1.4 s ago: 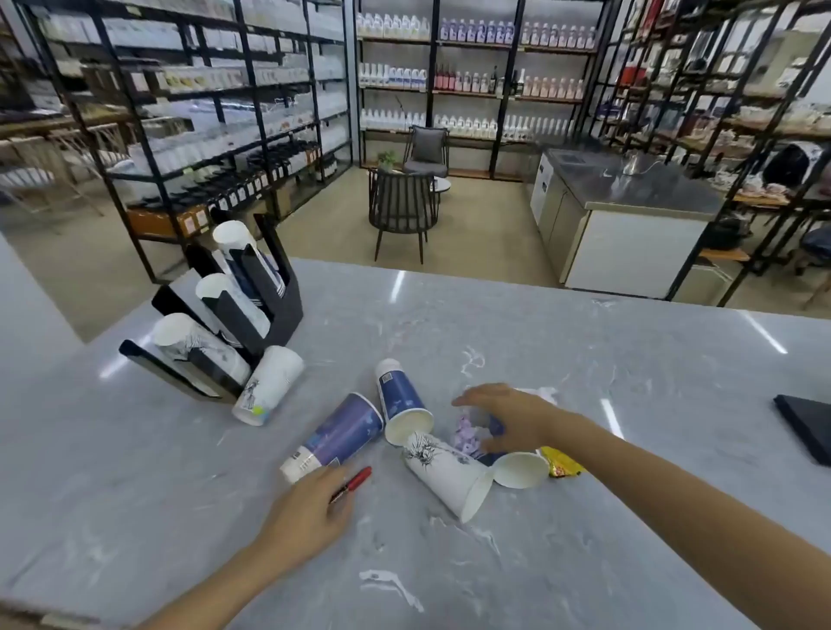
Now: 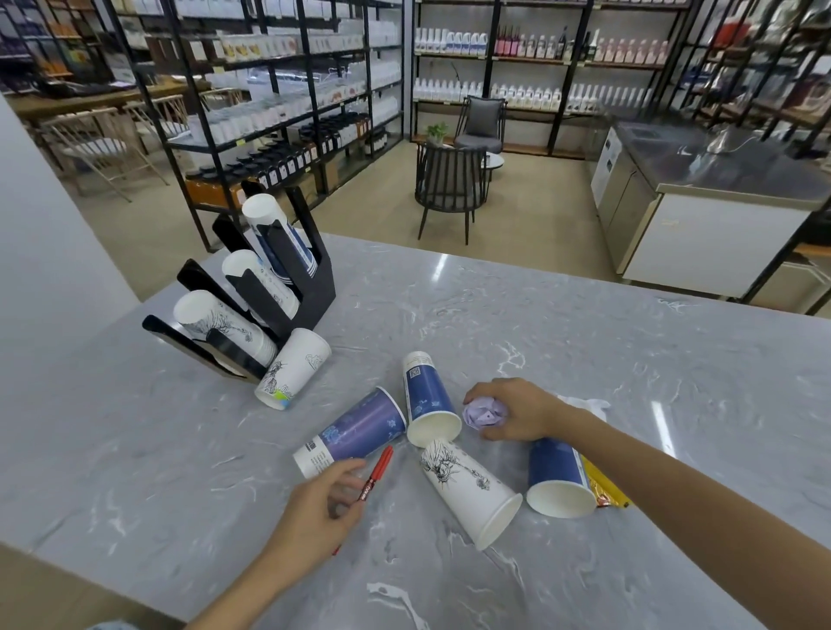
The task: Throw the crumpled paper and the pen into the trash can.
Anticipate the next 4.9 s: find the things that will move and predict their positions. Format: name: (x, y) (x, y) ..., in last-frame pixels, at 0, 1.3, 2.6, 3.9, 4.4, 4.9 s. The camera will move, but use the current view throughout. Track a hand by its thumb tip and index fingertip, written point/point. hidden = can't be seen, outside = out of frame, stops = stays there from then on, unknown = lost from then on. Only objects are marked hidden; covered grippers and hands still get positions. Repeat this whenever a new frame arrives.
red pen: (367, 488) outside outside outside outside outside
crumpled purple paper: (483, 413) (202, 526) outside outside outside outside
left hand: (355, 509)/(368, 470) outside/(93, 598) outside outside outside outside
right hand: (483, 434)/(472, 411) (180, 561)/(181, 508) outside outside outside outside

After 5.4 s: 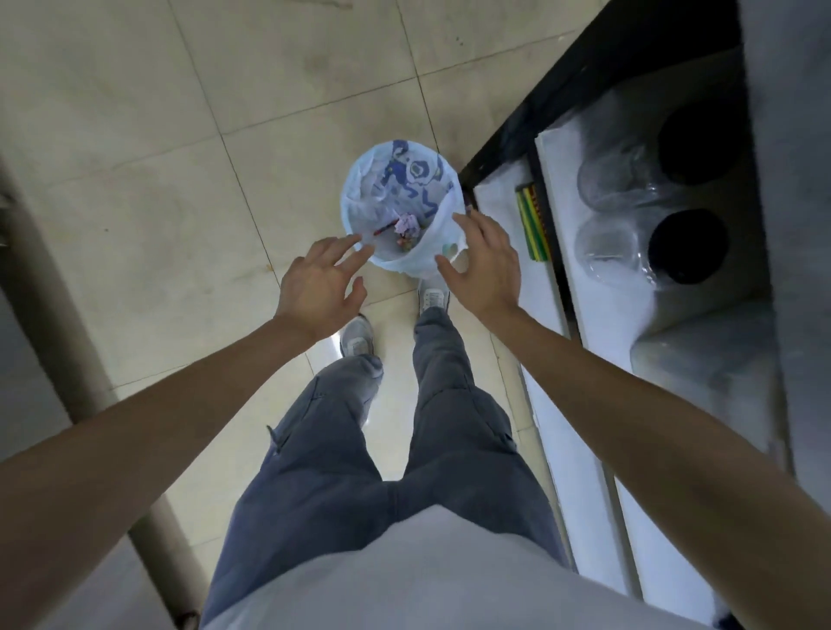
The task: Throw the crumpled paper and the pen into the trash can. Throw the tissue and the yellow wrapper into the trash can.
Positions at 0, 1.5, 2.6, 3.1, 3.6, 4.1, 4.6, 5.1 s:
left hand: (356, 280)/(367, 247) outside outside outside outside outside outside outside
right hand: (438, 257)/(458, 219) outside outside outside outside outside outside outside

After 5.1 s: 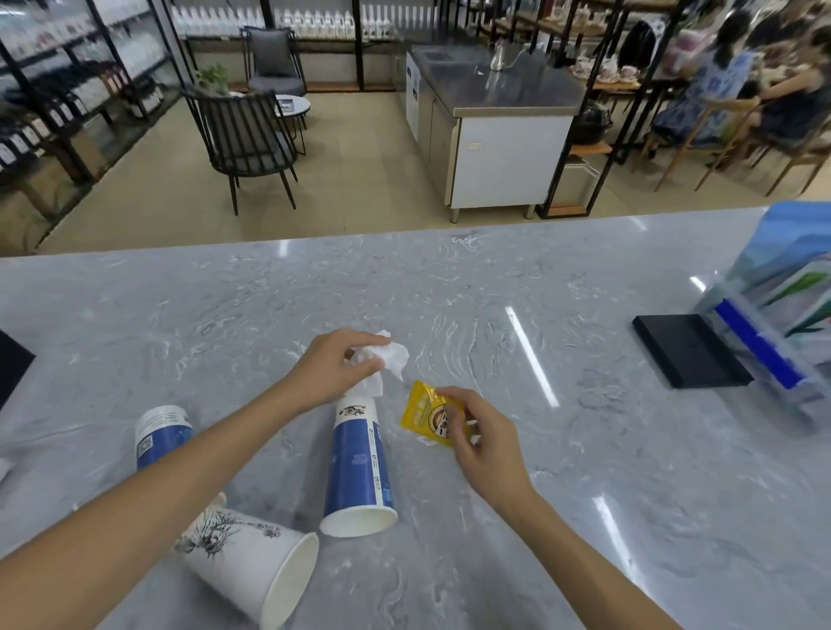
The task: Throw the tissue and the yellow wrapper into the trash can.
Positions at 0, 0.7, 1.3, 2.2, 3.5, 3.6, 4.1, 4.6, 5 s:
white tissue: (383, 360) (321, 429) (234, 615) outside outside outside outside outside outside
yellow wrapper: (430, 413) (423, 436) (358, 576) outside outside outside outside outside outside
left hand: (380, 362)/(391, 339) (329, 457)/(325, 407) outside/(223, 599) outside unknown
right hand: (452, 409)/(437, 394) (433, 452)/(431, 426) (367, 601)/(358, 572) outside outside outside outside outside outside

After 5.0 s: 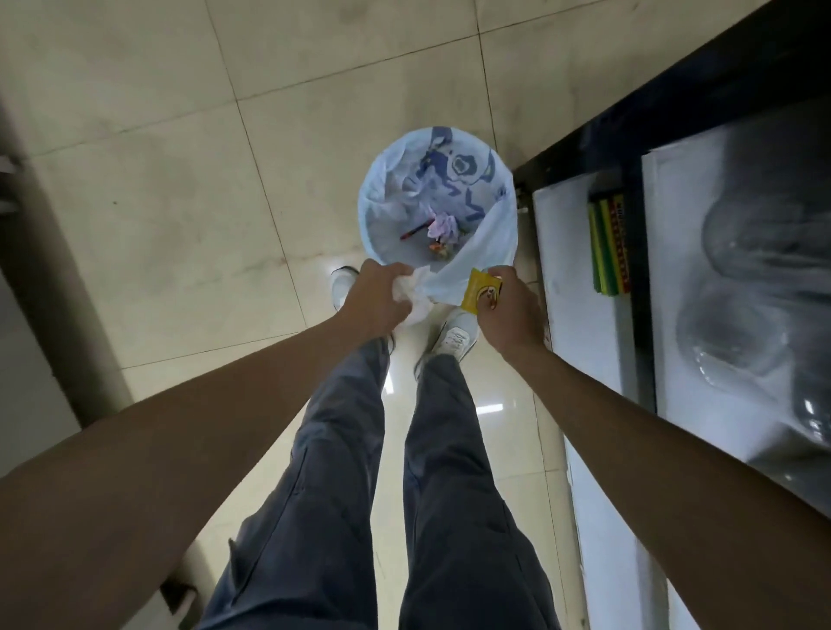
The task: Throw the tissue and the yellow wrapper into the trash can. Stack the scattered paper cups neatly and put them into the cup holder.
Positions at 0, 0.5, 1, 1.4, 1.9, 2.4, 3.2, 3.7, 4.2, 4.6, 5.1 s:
white tissue: (413, 294) (419, 249) (423, 215) stops
yellow wrapper: (482, 291) (465, 232) (439, 239) stops
left hand: (404, 305)/(403, 273) (407, 250)/(412, 231) (408, 242)/(419, 206) (381, 260)/(397, 211) (333, 303)/(367, 223) (305, 427)/(374, 314) unknown
right hand: (487, 294)/(489, 271) (462, 249)/(464, 223) (455, 245)/(461, 209) (452, 249)/(469, 209) (444, 292)/(471, 237) (467, 433)/(543, 356) unknown

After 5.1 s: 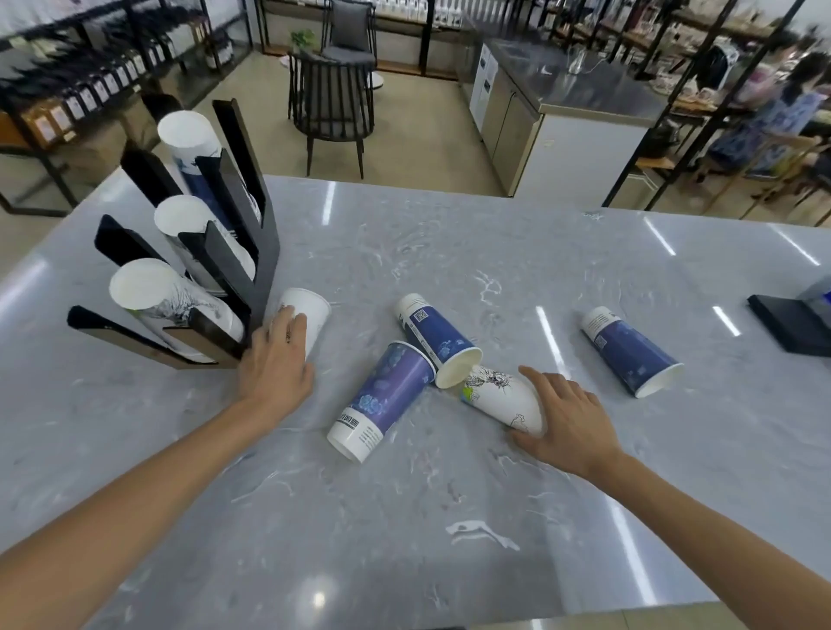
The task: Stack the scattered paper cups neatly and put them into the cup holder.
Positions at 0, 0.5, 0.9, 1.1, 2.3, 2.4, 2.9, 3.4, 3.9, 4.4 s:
white printed paper cup: (300, 322) (308, 336) (327, 352) (359, 357) (357, 412) (320, 416) (206, 437) (190, 467) (184, 457) (186, 448)
white printed paper cup: (503, 397) (508, 396) (509, 356) (510, 340) (440, 403) (397, 408) (205, 419) (180, 452) (167, 441) (170, 439)
left hand: (304, 370)/(295, 323) (313, 384)/(289, 323) (323, 414)/(326, 337) (377, 402)/(364, 335) (367, 447)/(358, 364) (344, 448)/(323, 364) (234, 463)/(197, 420) (218, 493)/(191, 474) (187, 509)/(130, 438) (181, 470)/(168, 408)
right hand: (507, 433)/(525, 369) (522, 434)/(523, 376) (541, 393)/(535, 329) (541, 375)/(537, 307) (436, 439)/(421, 387) (394, 449)/(357, 405) (175, 456)/(119, 429) (140, 494)/(93, 469) (156, 516)/(88, 464) (322, 394)/(284, 332)

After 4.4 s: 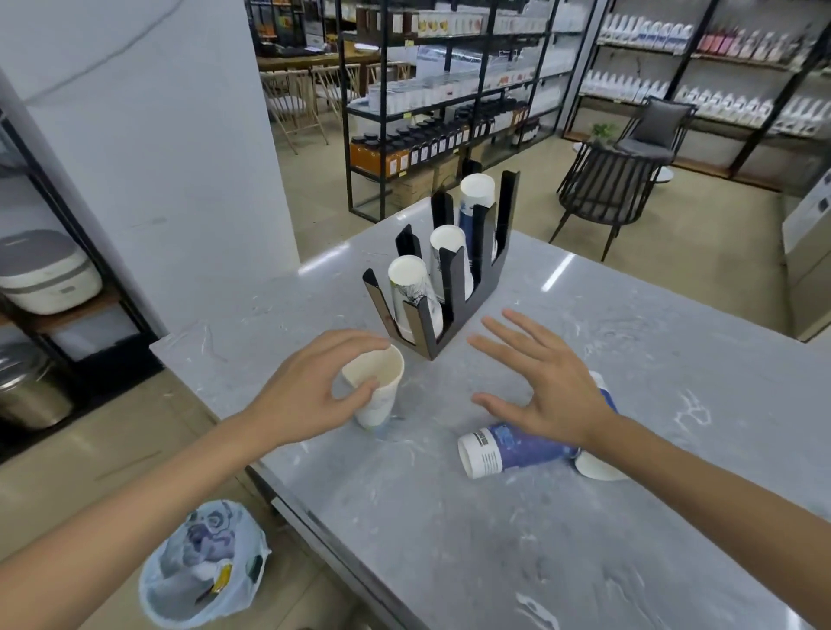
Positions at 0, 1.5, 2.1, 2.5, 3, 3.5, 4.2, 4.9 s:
purple-blue paper cup: (515, 447) (532, 399) (612, 457) (645, 479) (702, 487) (698, 487) (674, 438) (693, 463)
blue paper cup: (601, 418) (694, 440) (697, 493) (716, 518) (774, 528) (766, 527) (733, 469) (762, 501)
blue paper cup: outside outside outside outside outside outside outside (794, 518)
left hand: (376, 381)/(388, 342) (491, 422)/(508, 370) (554, 463)/(593, 410) (582, 478)/(621, 428) (638, 484)/(681, 440) (635, 484)/(678, 444) (618, 443)/(652, 401) (630, 460)/(671, 414)
right hand: (476, 392)/(473, 335) (724, 496)/(700, 409) (686, 540)/(690, 428) (673, 547)/(682, 441) (805, 558)/(815, 478) outside outside (736, 545)/(775, 448)

